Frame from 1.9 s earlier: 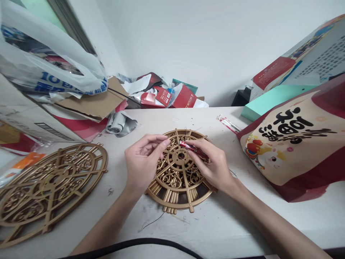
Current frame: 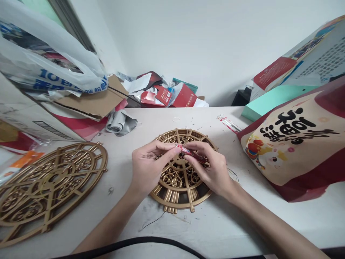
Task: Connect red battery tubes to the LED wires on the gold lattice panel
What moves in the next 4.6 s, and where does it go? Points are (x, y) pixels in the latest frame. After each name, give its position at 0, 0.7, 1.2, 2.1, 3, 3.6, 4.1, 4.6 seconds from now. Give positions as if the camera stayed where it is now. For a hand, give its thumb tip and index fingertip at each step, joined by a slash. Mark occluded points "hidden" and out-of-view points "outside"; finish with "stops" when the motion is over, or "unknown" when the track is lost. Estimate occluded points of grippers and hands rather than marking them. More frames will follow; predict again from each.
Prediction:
red battery tube: (185, 150) (176, 139) stops
thin LED wire: (234, 175) hidden hidden (195, 122) (201, 130) (200, 129) (194, 126) (195, 127)
left hand: (179, 149)/(175, 148) (161, 136)/(157, 138) stops
right hand: (189, 158)/(185, 148) (196, 136)/(196, 140) (185, 139)/(187, 140) (191, 131)/(194, 140) (205, 127)/(206, 132) (205, 127)/(207, 133) (205, 129)/(202, 123) (204, 130)/(202, 121)

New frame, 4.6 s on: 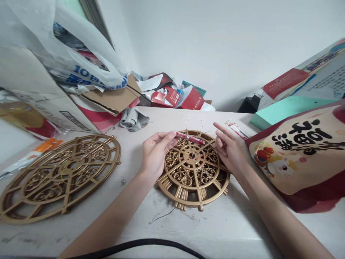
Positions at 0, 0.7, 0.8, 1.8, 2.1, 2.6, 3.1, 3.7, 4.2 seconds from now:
red battery tube: (190, 137) (187, 135) (188, 135) (188, 136) (189, 136) (189, 136) (189, 136) (182, 132) (172, 125)
thin LED wire: (208, 128) (207, 140) (206, 144) hidden hidden hidden hidden hidden hidden
left hand: (176, 134)/(174, 135) (174, 133)/(171, 134) (174, 133)/(171, 134) (175, 133)/(171, 135) (176, 133)/(173, 134) (175, 133)/(172, 135) (175, 132)/(172, 134) (169, 129)/(165, 131) (158, 123)/(153, 126)
right hand: (217, 132)/(214, 123) (211, 136)/(207, 142) (209, 138)/(206, 146) (204, 141)/(203, 151) (203, 142)/(203, 152) (204, 141)/(204, 152) (204, 142)/(203, 152) (211, 146)/(208, 151) (206, 198)/(197, 192)

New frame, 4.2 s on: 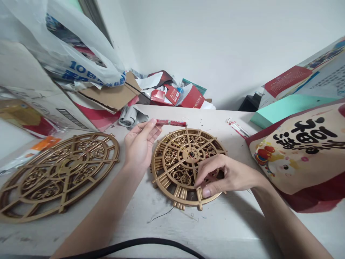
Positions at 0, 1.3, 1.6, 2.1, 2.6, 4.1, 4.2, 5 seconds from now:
red battery tube: (171, 123) (154, 113) (184, 131) (206, 130) (213, 127) (223, 124) (221, 125) (219, 131)
left hand: (156, 121)/(151, 124) (137, 111)/(133, 110) (163, 124)/(159, 120) (188, 141)/(185, 128) (193, 147)/(199, 142) (195, 141)/(198, 140) (195, 140)/(196, 140) (195, 143)/(195, 141)
right hand: (204, 198)/(195, 191) (203, 150)/(204, 147) (202, 150)/(203, 136) (214, 134)/(209, 135) (221, 129)/(216, 137) (231, 127)/(223, 130) (229, 127)/(221, 131) (226, 130)/(222, 133)

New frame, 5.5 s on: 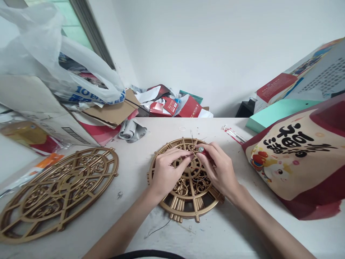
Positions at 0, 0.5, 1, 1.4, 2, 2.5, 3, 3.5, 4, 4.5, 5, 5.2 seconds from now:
red battery tube: (205, 153) (207, 157) (207, 157) (207, 156) (203, 166) (200, 169) (207, 155) (206, 154) (201, 156) stops
thin LED wire: (192, 140) hidden hidden hidden hidden hidden (169, 137) (173, 142) hidden hidden hidden hidden
left hand: (192, 158)/(195, 155) (192, 158)/(196, 155) (190, 157)/(192, 155) (184, 149)/(183, 148) (181, 149)/(182, 146) (176, 144)/(176, 147) (170, 142)/(171, 142) (177, 147)/(176, 145) (188, 158)/(191, 153) (191, 162)/(196, 155) (190, 163)/(197, 155) (191, 164)/(199, 156)
right hand: (198, 156)/(194, 149) (199, 158)/(196, 159) (200, 158)/(194, 157) (200, 157)/(197, 158) (197, 166)/(190, 165) (197, 169)/(188, 168) (200, 156)/(198, 161) (200, 155)/(198, 159) (198, 159)/(196, 162) stops

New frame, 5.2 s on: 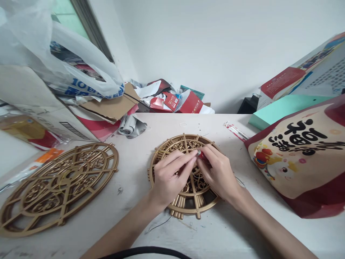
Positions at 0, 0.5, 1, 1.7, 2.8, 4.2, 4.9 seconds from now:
red battery tube: (201, 154) (200, 157) (199, 156) (199, 156) (198, 156) (192, 152) (182, 141)
thin LED wire: (240, 182) (240, 182) (240, 182) (240, 182) (240, 182) (240, 182) (208, 132)
left hand: (192, 161)/(201, 153) (194, 161)/(198, 158) (191, 160)/(198, 155) (191, 160)/(195, 156) (195, 162)/(196, 160) (187, 151)/(184, 150) (168, 139)/(165, 141)
right hand: (199, 157)/(196, 161) (197, 159)/(191, 161) (197, 158)/(193, 162) (197, 158)/(197, 164) (197, 161)/(194, 165) (197, 159)/(196, 163) (203, 147)/(201, 151)

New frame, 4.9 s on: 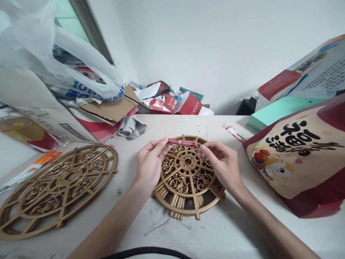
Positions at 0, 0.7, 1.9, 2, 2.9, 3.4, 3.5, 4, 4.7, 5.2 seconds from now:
thin LED wire: (206, 134) (212, 132) hidden hidden hidden (215, 143) (215, 143) hidden hidden hidden
right hand: (202, 148)/(200, 152) (210, 142)/(208, 143) (200, 146)/(199, 152) (200, 147)/(199, 153) (201, 146)/(201, 153) (207, 141)/(205, 154) (210, 142)/(212, 155) (205, 144)/(211, 158) (203, 145)/(205, 157) (204, 146)/(206, 157)

